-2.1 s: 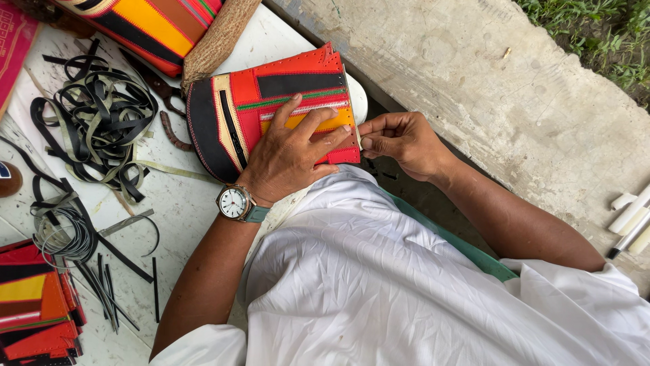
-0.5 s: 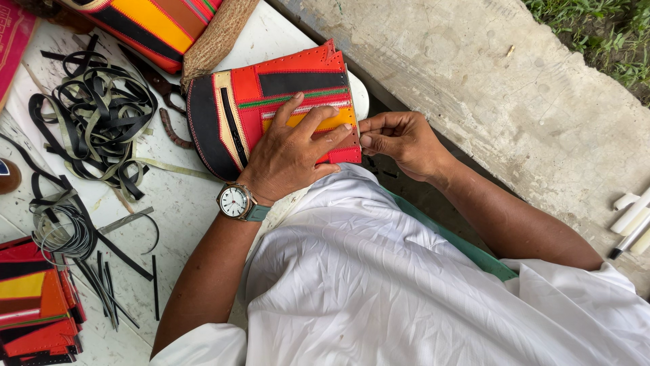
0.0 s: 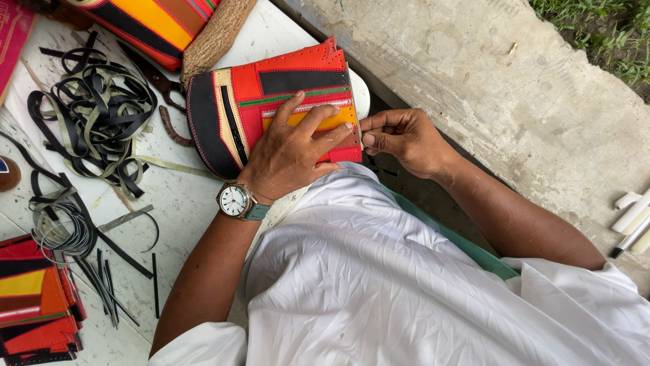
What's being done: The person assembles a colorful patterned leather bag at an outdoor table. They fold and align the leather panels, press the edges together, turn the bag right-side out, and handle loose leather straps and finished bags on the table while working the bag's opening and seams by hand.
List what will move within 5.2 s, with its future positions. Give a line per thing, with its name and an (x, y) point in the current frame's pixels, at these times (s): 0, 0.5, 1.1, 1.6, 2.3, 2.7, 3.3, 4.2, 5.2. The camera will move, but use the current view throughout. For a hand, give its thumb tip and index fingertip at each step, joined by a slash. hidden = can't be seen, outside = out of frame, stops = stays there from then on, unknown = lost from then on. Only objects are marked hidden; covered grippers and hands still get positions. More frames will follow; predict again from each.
unfinished red patchwork leather bag: (274, 110) (274, 110) (274, 107) (294, 122) (318, 130) (327, 134) (327, 132) (319, 131) (291, 127)
left hand: (337, 174)/(349, 127) (338, 173)/(348, 129) (338, 169)/(348, 127) (299, 58)/(304, 38) (256, 55)/(294, 78) (283, 56)/(309, 80) (312, 74)/(311, 74) (303, 95)/(299, 85) (275, 90)/(270, 79)
right hand: (368, 138)/(359, 130) (372, 136)/(357, 129) (370, 115)/(358, 118) (364, 82)/(352, 68) (360, 72)/(334, 57) (369, 68)/(343, 56) (330, 90)/(334, 74) (324, 85)/(331, 74) (300, 81)/(283, 57)

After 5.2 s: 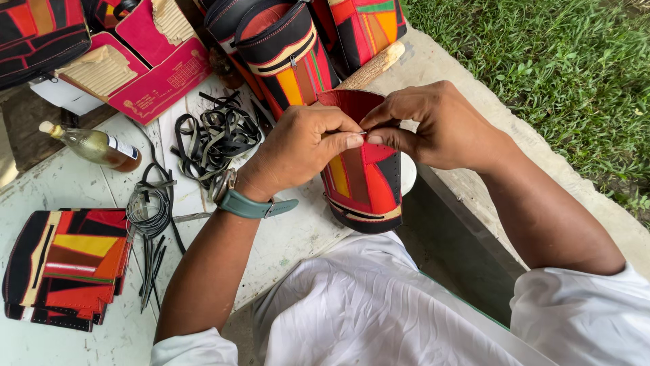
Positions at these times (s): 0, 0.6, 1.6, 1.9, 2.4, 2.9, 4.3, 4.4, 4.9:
unfinished red patchwork leather bag: (363, 168) (359, 166) (371, 135) (400, 116) (409, 120) (413, 155) (412, 173) (410, 173) (407, 171)
left hand: (361, 140)/(359, 134) (353, 137)/(347, 138) (334, 96)/(324, 67) (372, 116)/(382, 79) (426, 101)/(410, 59) (426, 129)/(415, 85) (418, 140)/(413, 102) (417, 139)/(412, 102) (413, 125)/(409, 97)
right hand: (377, 141)/(371, 123) (369, 148)/(379, 130) (403, 111)/(431, 99) (378, 182)/(388, 185) (505, 107)/(521, 56) (441, 113)/(427, 91) (430, 126)/(424, 106) (430, 124)/(422, 106) (431, 115)/(419, 104)

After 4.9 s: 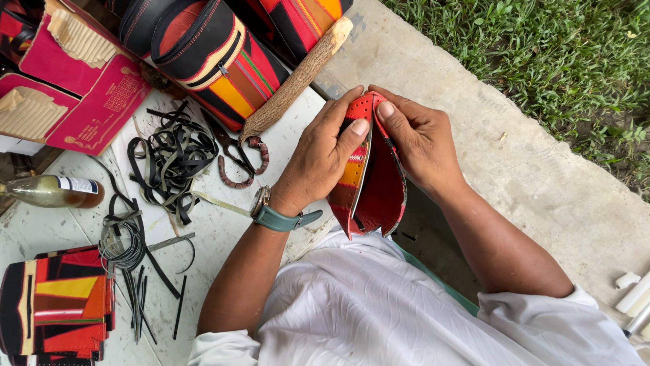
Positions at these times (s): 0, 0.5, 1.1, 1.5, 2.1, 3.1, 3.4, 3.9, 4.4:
unfinished red patchwork leather bag: (368, 168) (368, 172) (356, 151) (349, 146) (348, 148) (346, 144) (345, 147) (346, 130) (344, 127)
left hand: (362, 122)/(358, 86) (365, 113)/(369, 93) (352, 98)/(355, 75) (347, 91)/(347, 71) (352, 97)/(352, 70) (353, 111)/(349, 70) (351, 119)/(349, 76) (354, 137)/(338, 57) (349, 96)/(352, 50)
right hand: (383, 105)/(372, 91) (383, 112)/(375, 93) (371, 101)/(366, 71) (362, 93)/(356, 63) (368, 108)/(360, 74) (361, 123)/(360, 72) (363, 128)/(360, 82) (362, 98)/(355, 66) (367, 98)/(363, 61)

